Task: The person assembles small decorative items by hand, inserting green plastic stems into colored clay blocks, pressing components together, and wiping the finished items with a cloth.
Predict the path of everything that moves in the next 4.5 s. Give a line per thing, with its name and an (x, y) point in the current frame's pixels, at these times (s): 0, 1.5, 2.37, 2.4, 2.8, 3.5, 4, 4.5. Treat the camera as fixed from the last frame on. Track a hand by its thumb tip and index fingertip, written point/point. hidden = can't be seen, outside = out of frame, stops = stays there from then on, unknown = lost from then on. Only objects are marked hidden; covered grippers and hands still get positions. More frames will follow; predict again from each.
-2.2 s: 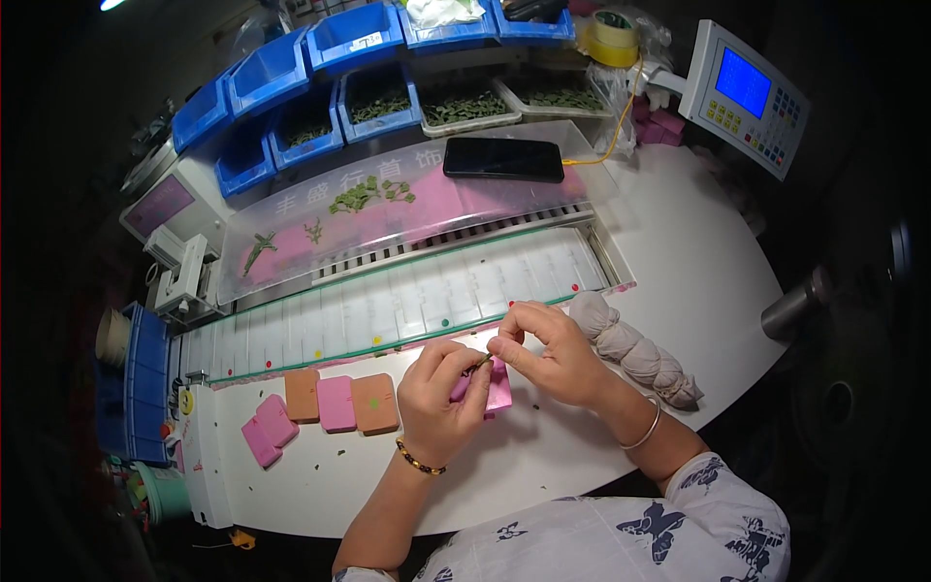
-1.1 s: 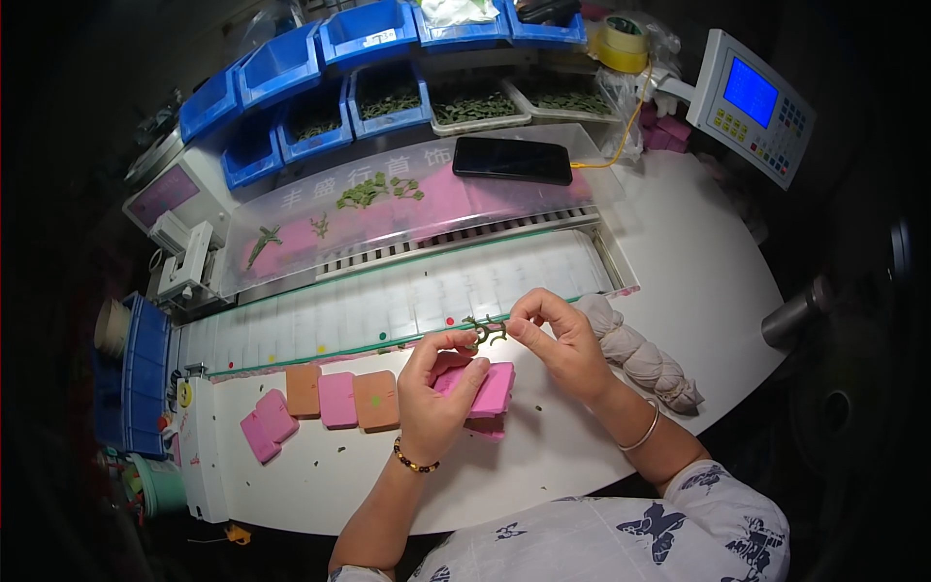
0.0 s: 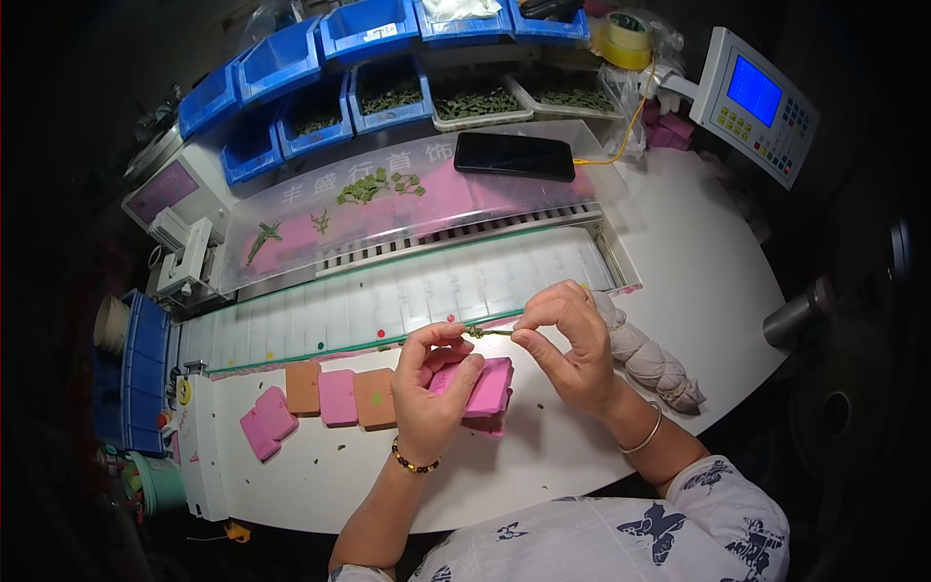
pink two-part mold: (480, 390) (489, 400) (480, 402) (481, 403) (492, 407) stops
green branched wax stem: (484, 332) (476, 360) (480, 340) (481, 339) (475, 349) (474, 358) stops
left hand: (474, 360)/(456, 330) (483, 368)/(472, 339) (463, 356)/(462, 330) (464, 357)/(463, 330) (486, 362)/(479, 336) (486, 365)/(480, 352) stops
right hand: (516, 337)/(525, 329) (505, 360)/(509, 350) (510, 345)/(513, 336) (511, 342)/(513, 333) (506, 351)/(508, 344) (503, 359)/(507, 350) stops

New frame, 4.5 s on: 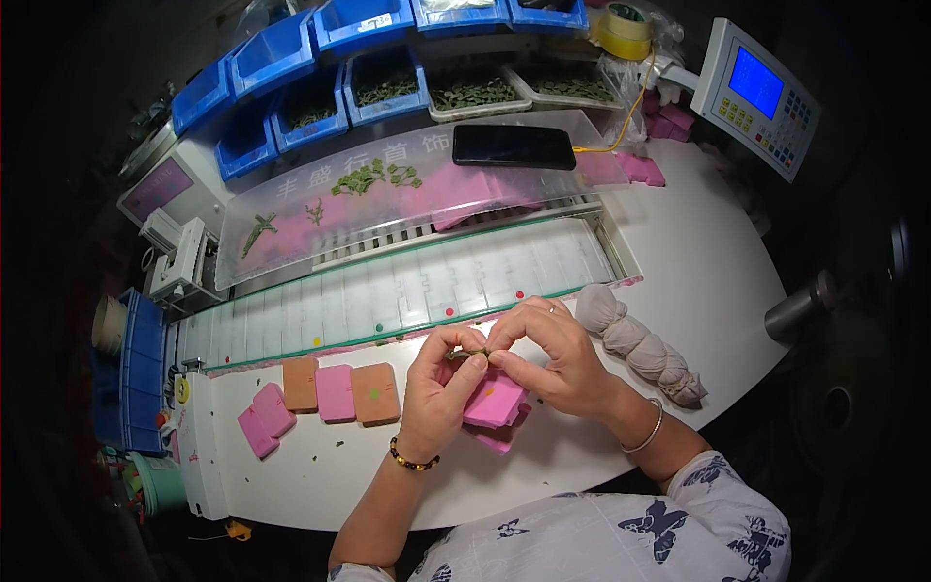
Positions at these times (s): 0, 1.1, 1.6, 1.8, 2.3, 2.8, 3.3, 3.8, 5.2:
green branched wax stem: (473, 355) (478, 345) (479, 343) (480, 344) (490, 323) (490, 321) (493, 317) (493, 318) (469, 339)
left hand: (482, 359)/(479, 346) (490, 372)/(479, 323) (486, 367)/(476, 321) (488, 366)/(475, 320) (484, 367)/(474, 322) (484, 368)/(474, 323) (483, 369)/(473, 323) (482, 365)/(470, 322) (476, 355)/(475, 343)
right hand: (502, 358)/(505, 350) (509, 336)/(505, 339) (511, 333)/(505, 338) (510, 334)/(502, 337) (518, 327)/(525, 320) (521, 326)/(529, 323) (524, 316)/(522, 315) (526, 314)/(521, 314) (497, 344)/(492, 340)

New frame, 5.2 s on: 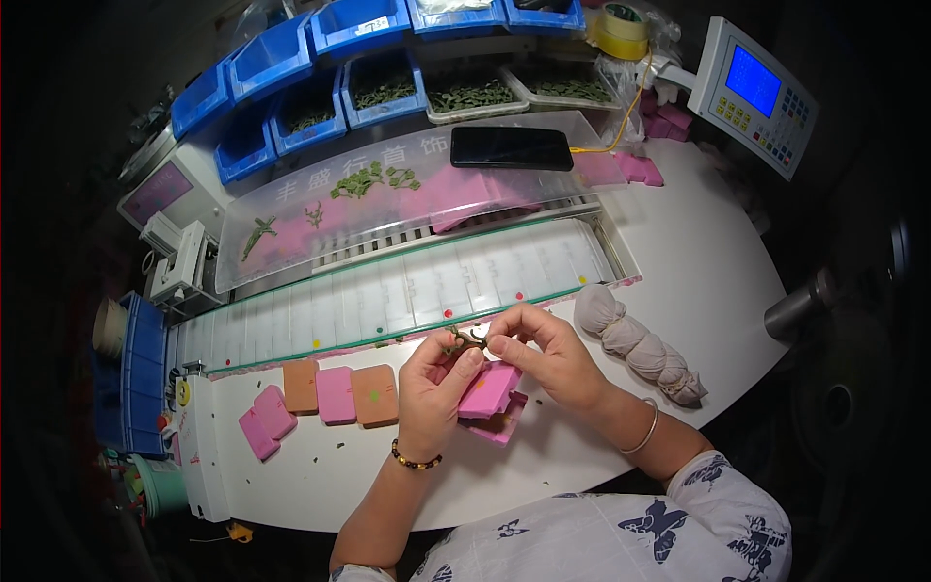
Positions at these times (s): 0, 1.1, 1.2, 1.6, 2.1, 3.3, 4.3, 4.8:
green branched wax stem: (468, 340) (484, 337) (485, 337) (491, 337) (490, 338) (499, 356) (490, 337) (485, 333)
left hand: (475, 356)/(474, 344) (484, 357)/(480, 353) (484, 358)/(480, 352) (485, 363)/(483, 357) (484, 364)/(480, 357) (476, 359)/(484, 361) (492, 367)/(492, 365) (489, 363)/(486, 364)
right hand: (496, 345)/(491, 341) (496, 343)/(484, 343) (497, 342)/(483, 344) (502, 339)/(484, 338) (500, 340)/(488, 341) (497, 374)/(494, 366) (501, 340)/(494, 342) (497, 339)/(483, 335)

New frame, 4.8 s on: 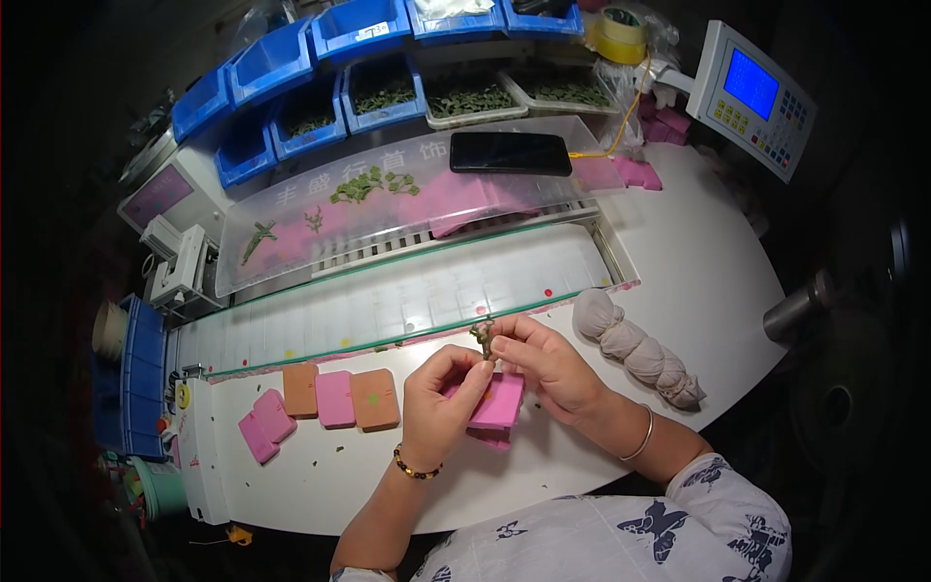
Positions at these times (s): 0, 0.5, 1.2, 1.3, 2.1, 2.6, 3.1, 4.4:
pink two-part mold: (493, 403) (490, 402) (489, 398) (490, 397) (490, 402) (485, 394) (483, 391) (443, 393)
green branched wax stem: (484, 338) (478, 336) (488, 344) (493, 344) (494, 346) (483, 336) (483, 334) (238, 235)
left hand: (488, 367)/(486, 368) (484, 365)/(479, 368) (489, 367)/(480, 371) (492, 369)/(481, 372) (490, 370)/(479, 374) (480, 362)/(466, 370) (477, 358)/(464, 364) (424, 337)/(442, 334)
right hand: (496, 343)/(482, 339) (503, 343)/(500, 315) (497, 358)/(493, 322) (498, 359)/(491, 321) (510, 336)/(493, 332) (515, 325)/(500, 310) (514, 324)/(497, 315) (457, 452)/(435, 427)

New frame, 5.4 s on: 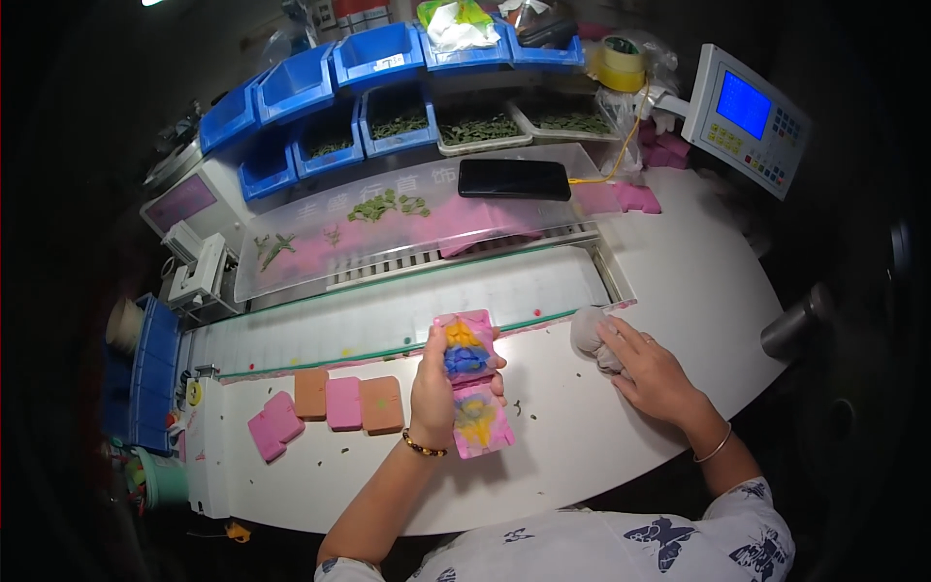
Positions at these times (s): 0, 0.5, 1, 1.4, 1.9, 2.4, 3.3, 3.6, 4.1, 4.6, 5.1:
pink two-part mold: (471, 381) (484, 415) (435, 359) (395, 359) (383, 359) (370, 356) (425, 369) (375, 349) (302, 315) (265, 327) (265, 327)
twisted gray cloth bundle: (611, 349) (534, 382) (502, 392) (487, 410) (480, 405) (634, 359) stops
brown mold with green mark: (381, 404) (381, 404) (381, 404) (381, 404) (381, 404) (381, 404) (381, 404) (387, 404) (396, 404) (467, 356) (472, 369)
left hand: (434, 324)/(491, 332) (444, 337)/(502, 359) (391, 320)/(447, 331) (348, 359)/(407, 328) (339, 378)/(395, 333) (323, 340)/(384, 325) (441, 380)/(419, 358) (413, 363)/(381, 342) (325, 325)/(301, 316) (450, 357)/(476, 331) (495, 395)/(477, 310)
right hand: (619, 379)/(605, 330) (543, 396)/(494, 372) (519, 409)/(459, 393) (514, 439)/(454, 426) (497, 430)/(437, 410) (629, 360)/(598, 326) (476, 371)/(480, 346) (427, 367)/(427, 335) (409, 431)/(385, 370) (479, 391)/(473, 306) (472, 391)/(465, 340)

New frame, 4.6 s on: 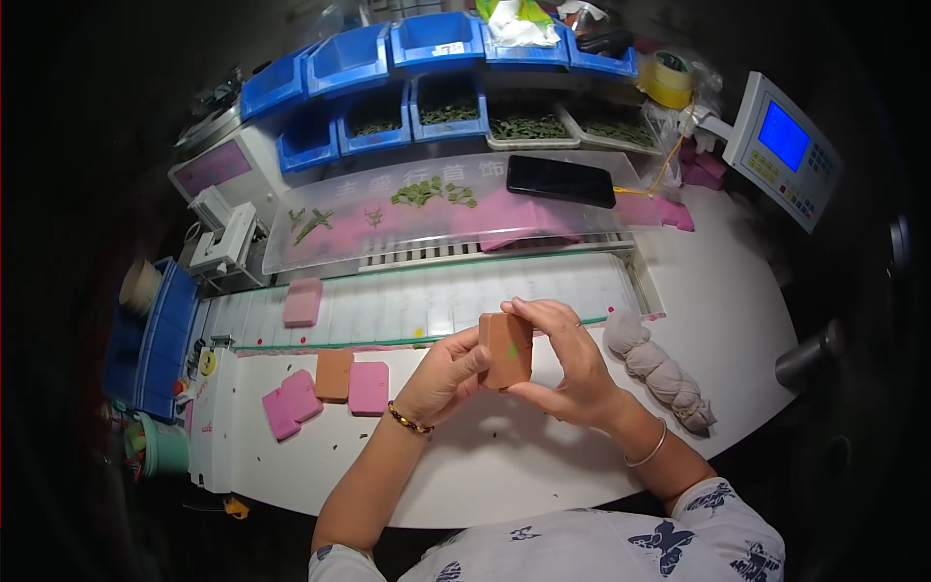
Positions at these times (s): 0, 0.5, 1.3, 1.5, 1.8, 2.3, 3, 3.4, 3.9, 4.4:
brown mold with green mark: (505, 351) (510, 362) (509, 356) (524, 338) (521, 333) (503, 394) (488, 396) (480, 379) (506, 416) (512, 402)
green wax sprig with two flower heads: hidden hidden (517, 360) (540, 332) (531, 327) (501, 377) (480, 388) (477, 375) (516, 352) (513, 357)
left hand: (489, 350)/(512, 327) (525, 393)/(516, 306) (528, 386)/(516, 315) (532, 378)/(509, 318) (528, 382)/(494, 327) (492, 343)/(515, 345) (466, 348)/(487, 359) (458, 331)/(480, 349) (512, 366)/(527, 363) (512, 370)/(513, 364)
right hand: (511, 387)/(520, 301) (505, 386)/(505, 335) (527, 365)/(526, 325) (559, 333)/(560, 291) (558, 328)/(555, 284) (514, 387)/(502, 336) (500, 394)/(503, 386) (498, 415)/(498, 411) (534, 384)/(531, 381) (527, 376)/(535, 368)

